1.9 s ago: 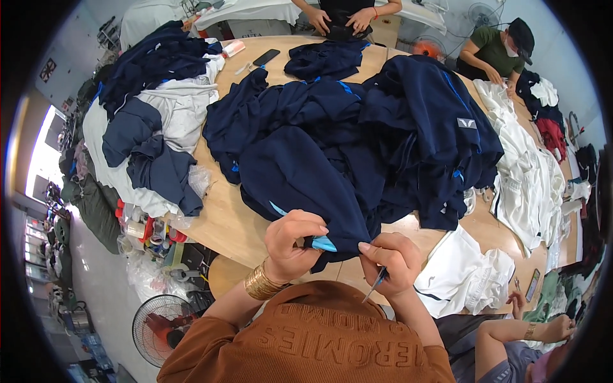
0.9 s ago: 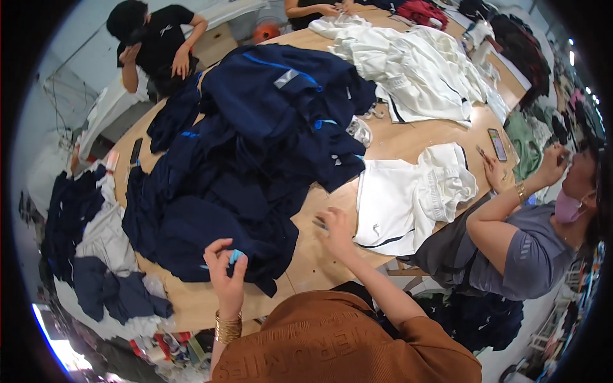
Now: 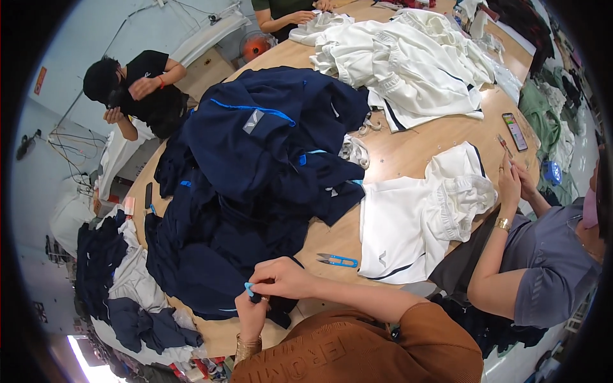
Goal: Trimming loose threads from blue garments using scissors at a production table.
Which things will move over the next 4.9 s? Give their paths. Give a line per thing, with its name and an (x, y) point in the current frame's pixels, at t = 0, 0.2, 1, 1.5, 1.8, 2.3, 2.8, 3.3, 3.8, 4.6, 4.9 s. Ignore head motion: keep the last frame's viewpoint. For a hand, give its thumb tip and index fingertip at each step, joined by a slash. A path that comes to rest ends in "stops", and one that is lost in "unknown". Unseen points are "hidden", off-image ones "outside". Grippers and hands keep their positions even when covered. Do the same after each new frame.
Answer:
navy garment with light blue trim: (230, 278) (235, 277) (229, 272) (227, 275) (230, 295) (207, 304) (198, 309) (198, 306) (207, 300) (218, 300) (218, 301)
white fabric strip: (365, 124) (365, 124) (365, 114) (343, 106) (258, 281) (248, 317) (254, 311) (237, 308) (240, 305) (250, 306) (252, 306)
left hand: (267, 291)/(265, 288) (243, 284)/(252, 297) (221, 285)/(237, 294) (227, 290)/(240, 285) (214, 294)/(216, 270) (220, 289)/(219, 271) (208, 291)/(222, 278) (214, 282)/(223, 287) (216, 283)/(220, 274) (220, 297)/(218, 294) (222, 297)/(218, 294)
right hand: (257, 290)/(257, 287) (307, 202)/(305, 201) (365, 111)/(367, 109) (349, 97)/(349, 96) (242, 265)/(243, 258) (241, 306)/(240, 293) (241, 302)/(238, 285) (230, 296)/(242, 293) (229, 300)/(236, 287) (228, 297)/(237, 286) (226, 301)/(241, 290)

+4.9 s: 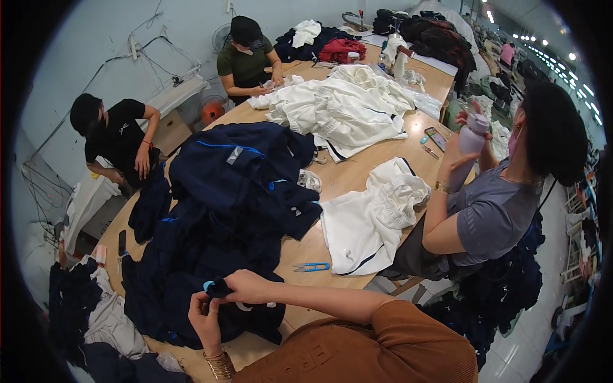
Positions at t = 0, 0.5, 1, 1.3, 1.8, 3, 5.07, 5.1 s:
navy garment with light blue trim: (213, 304) (203, 304) (192, 310) (192, 313) (189, 315) (207, 306) (213, 312) (215, 303)
white fabric strip: (245, 306) (247, 301) (249, 294) (242, 288) (230, 282) hidden hidden hidden
left hand: (217, 299)/(212, 297) (225, 293)/(218, 286) (232, 291)/(212, 273) (232, 293)/(227, 285) (231, 291)/(237, 289) (209, 286)/(220, 275) (255, 307)/(259, 305) (254, 310)/(258, 307)
right hand: (220, 302)/(233, 293) (232, 288)/(229, 277) (222, 278)/(224, 279) (216, 274)/(218, 273) (215, 262)/(216, 266) (229, 298)/(230, 287) (258, 310)/(261, 307) (258, 310)/(259, 307)

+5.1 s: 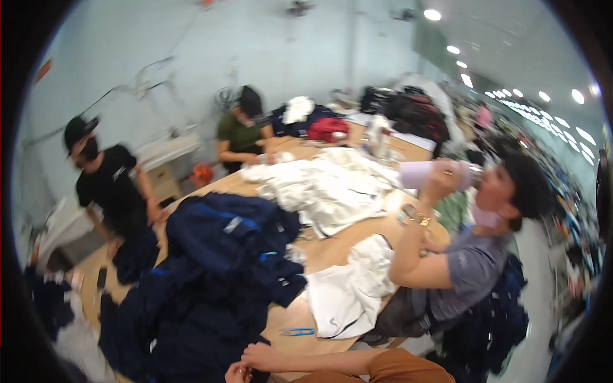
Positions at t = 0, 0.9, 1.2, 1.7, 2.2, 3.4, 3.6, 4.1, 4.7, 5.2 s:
white fabric strip: hidden (240, 361) (245, 362) (247, 364) (250, 361) (254, 364) (258, 359) (262, 355) stops
left hand: (245, 362)/(249, 360) (247, 365)/(247, 367) (255, 370)/(253, 369) (254, 371)/(253, 371) (250, 366)/(253, 368) (250, 366)/(253, 368) (257, 365)/(260, 366) (261, 359)/(262, 361) stops
right hand: (248, 363)/(250, 361) (258, 368)/(258, 365) (261, 371)/(260, 368) (261, 369)/(259, 364) (258, 368)/(257, 362) (257, 369)/(256, 364) (262, 364)/(261, 360) (263, 360)/(266, 356) (262, 356)/(267, 356) (264, 353)/(271, 357)

